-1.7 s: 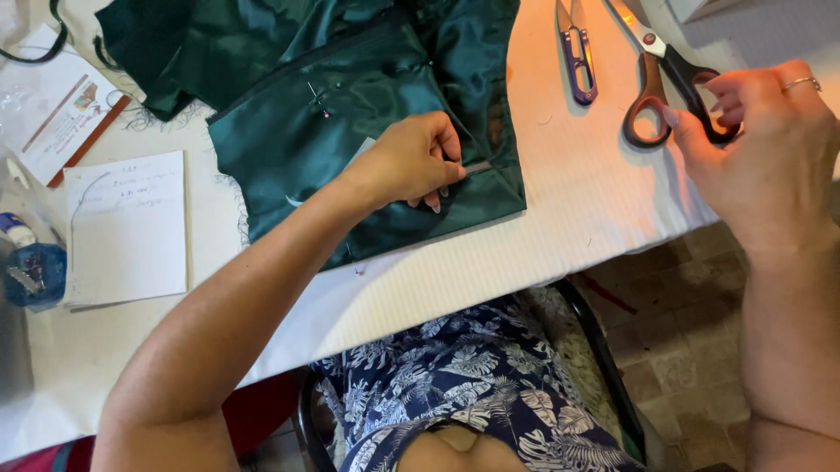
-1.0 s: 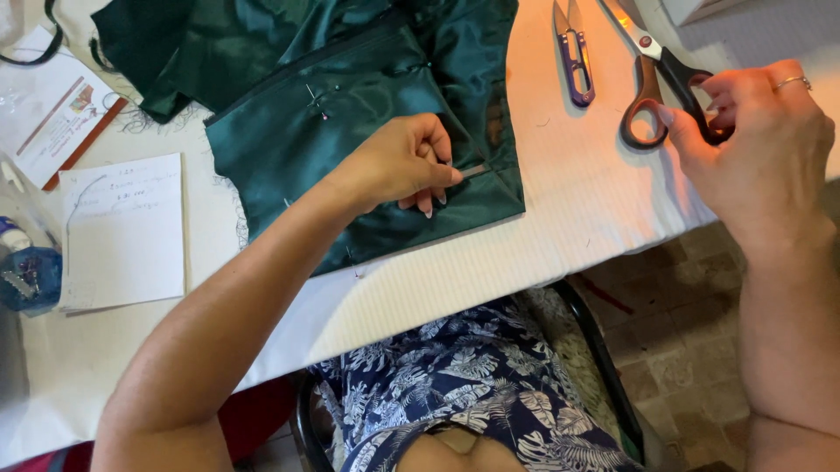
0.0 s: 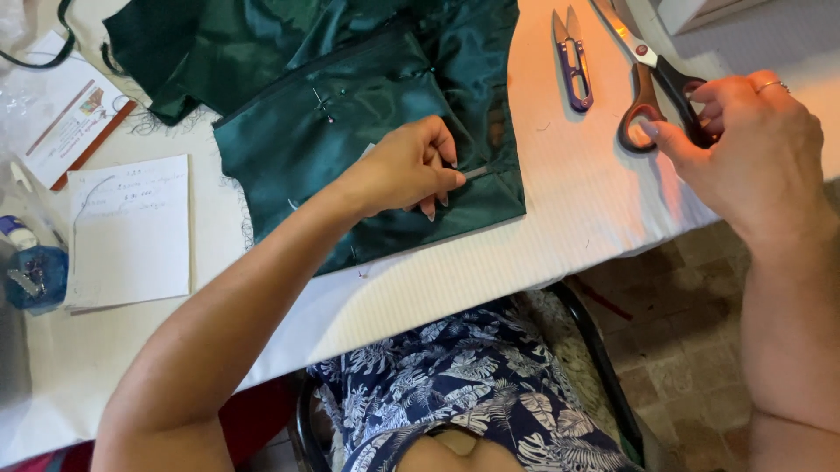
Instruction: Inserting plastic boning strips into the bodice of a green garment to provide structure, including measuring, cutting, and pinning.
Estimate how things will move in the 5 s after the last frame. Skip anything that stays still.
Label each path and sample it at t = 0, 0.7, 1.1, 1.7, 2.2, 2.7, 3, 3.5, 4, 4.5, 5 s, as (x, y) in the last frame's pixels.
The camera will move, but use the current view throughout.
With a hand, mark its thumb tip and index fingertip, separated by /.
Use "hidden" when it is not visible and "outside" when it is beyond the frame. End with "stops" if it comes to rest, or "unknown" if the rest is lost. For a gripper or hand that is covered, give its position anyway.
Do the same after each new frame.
large scissors with black and red handles: (652, 72) (652, 71) (651, 71) (651, 73) (653, 72) (653, 71) (654, 70) (656, 70) (681, 96) (705, 123) (661, 117)
long translucent boning strip: (469, 173) (443, 147) (355, 142) (314, 183) (303, 206) (301, 207) (299, 206) (348, 122) (283, 176) (304, 244) (375, 203)
green satin garment: (377, 117) (377, 117) (375, 113) (381, 125) (373, 136) (373, 136) (373, 134) (362, 112) (371, 108) stops
left hand: (462, 178)/(449, 164) (465, 185)/(476, 148) (455, 166)/(474, 143) (444, 207)/(452, 205) (436, 246)/(436, 247) (437, 244)/(435, 245) (438, 240)/(434, 242) (465, 135)/(457, 100) (424, 148)/(406, 147) (389, 154)/(386, 173) (467, 174)/(473, 188)
right hand: (649, 132)/(699, 102) (647, 133)/(700, 104) (644, 131)/(698, 102) (644, 130)/(699, 101) (652, 125)/(706, 102) (651, 125)/(705, 101) (651, 124)/(703, 99) (651, 127)/(708, 110) (699, 154)/(744, 127) (703, 138)/(738, 115) (525, 185)/(531, 162)

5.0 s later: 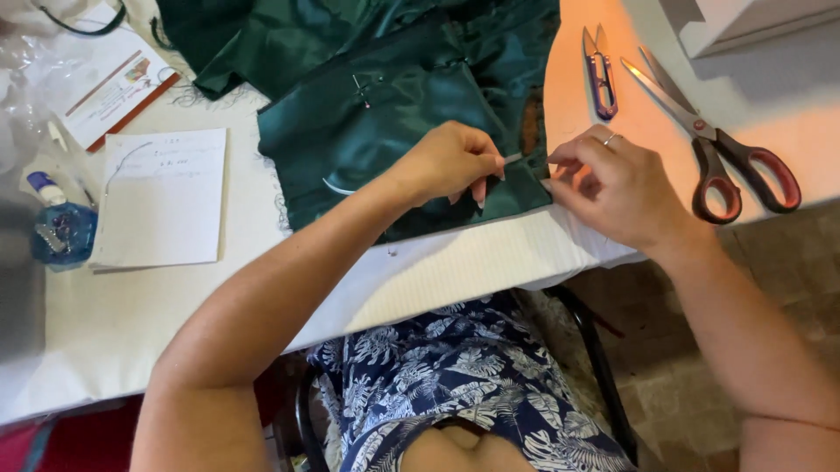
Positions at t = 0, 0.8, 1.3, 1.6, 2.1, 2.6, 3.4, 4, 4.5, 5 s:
long translucent boning strip: (407, 186) (411, 182) (412, 183) (405, 178) (437, 173) (419, 185) stops
left hand: (497, 165)/(501, 179) (488, 162)/(490, 175) (483, 168)/(483, 186) (482, 166)/(477, 193) (415, 179)/(409, 193) (365, 199)/(360, 218) (361, 201)/(354, 227) (359, 200)/(352, 225) (347, 203)/(350, 231) (360, 200)/(364, 219)
right hand: (549, 180)/(557, 159) (532, 189)/(547, 159) (516, 201)/(523, 149) (498, 240)/(496, 157) (497, 242)/(500, 163) (496, 242)/(500, 162) (493, 243)/(499, 163) stops

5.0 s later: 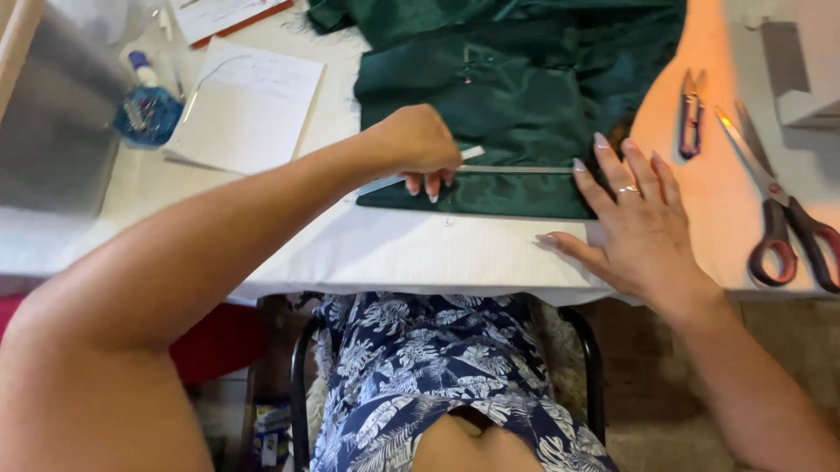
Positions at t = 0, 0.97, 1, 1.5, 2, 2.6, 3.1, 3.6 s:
large scissors with black and red handles: (782, 203) (802, 208) (803, 207) (819, 260) (672, 157) (500, 81) (488, 75) (476, 69)
long translucent boning strip: (505, 169) (480, 144) (478, 142) outside outside outside stops
left hand: (446, 167)/(444, 187) (423, 150)/(426, 173) (420, 147)/(427, 167) (458, 49)/(473, 70) (425, 32)/(445, 49) (428, 36)/(444, 50) stops
right hand: (550, 241)/(578, 168) (772, 234)/(772, 227) (764, 226)/(765, 219) (730, 183)/(732, 174) (674, 225)/(685, 198) (508, 147)/(546, 128) (498, 147)/(521, 124) (488, 139)/(519, 123)

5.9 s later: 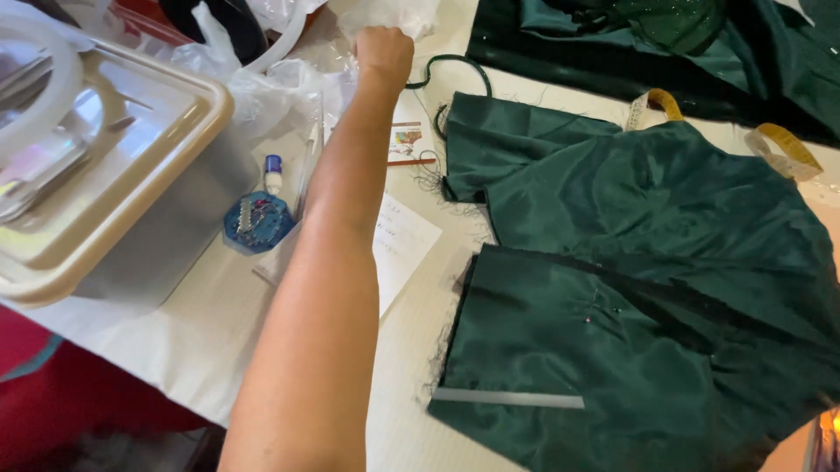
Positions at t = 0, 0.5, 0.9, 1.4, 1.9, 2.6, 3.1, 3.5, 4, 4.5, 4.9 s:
long translucent boning strip: hidden hidden (507, 171) (640, 410) outside outside outside outside outside outside outside
left hand: (386, 62)/(392, 64) (430, 46)/(425, 59) (527, 164)/(515, 166) (632, 454)/(611, 444) outside outside outside outside outside outside outside

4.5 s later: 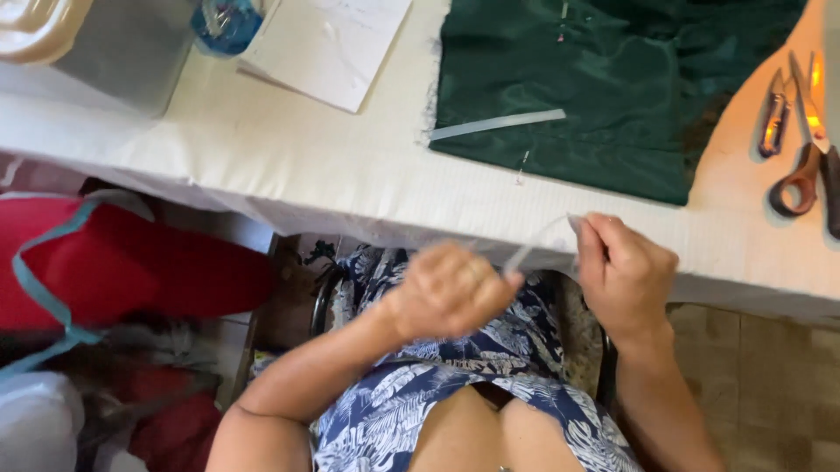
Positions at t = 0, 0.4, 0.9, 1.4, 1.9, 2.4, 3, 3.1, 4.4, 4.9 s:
long translucent boning strip: (532, 245) (538, 240) (561, 269) (590, 275) (556, 280) (557, 278) (569, 310) (576, 315) (614, 315) (753, 193)
left hand: (511, 271)/(486, 295) (518, 277)/(488, 287) (544, 310)/(571, 313) (579, 323)/(607, 313) (548, 306)/(566, 334) (556, 315)/(582, 313) (561, 359)/(593, 350) (561, 370)/(595, 359) (558, 384)/(530, 351) (474, 129)/(481, 123)
right hand: (580, 216)/(581, 241) (598, 218)/(586, 212) (591, 191)/(588, 174) (549, 238)/(537, 220) (556, 247)/(562, 221) (533, 288)/(527, 247) (535, 309)/(531, 275) (534, 311)/(535, 276) (627, 266)/(601, 253) (705, 208)/(688, 203)

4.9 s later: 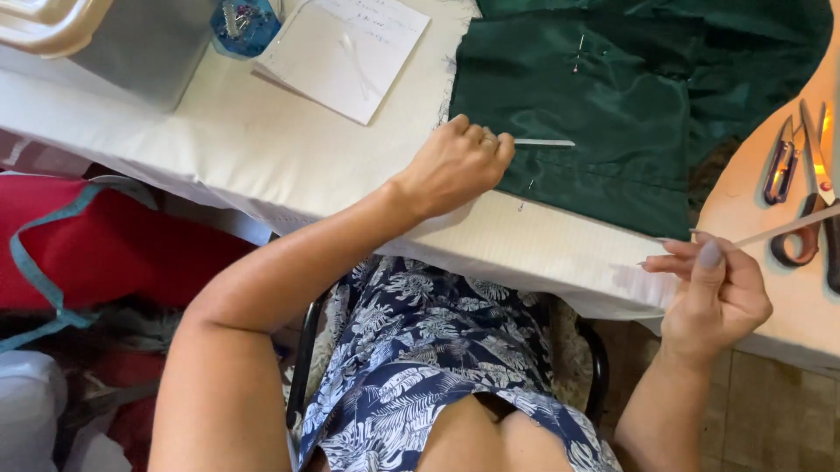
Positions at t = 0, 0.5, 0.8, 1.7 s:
long translucent boning strip: (761, 236) (760, 229) (806, 240) (745, 66)
green satin garment: (610, 89) (610, 89) (610, 89) (641, 75)
left hand: (487, 146)/(495, 140) (391, 17)/outside (575, 61)/outside (606, 65)/(619, 49)
right hand: (713, 246)/(695, 239) (707, 244)/(691, 239) (729, 260)/(705, 261) (754, 102)/(736, 119)

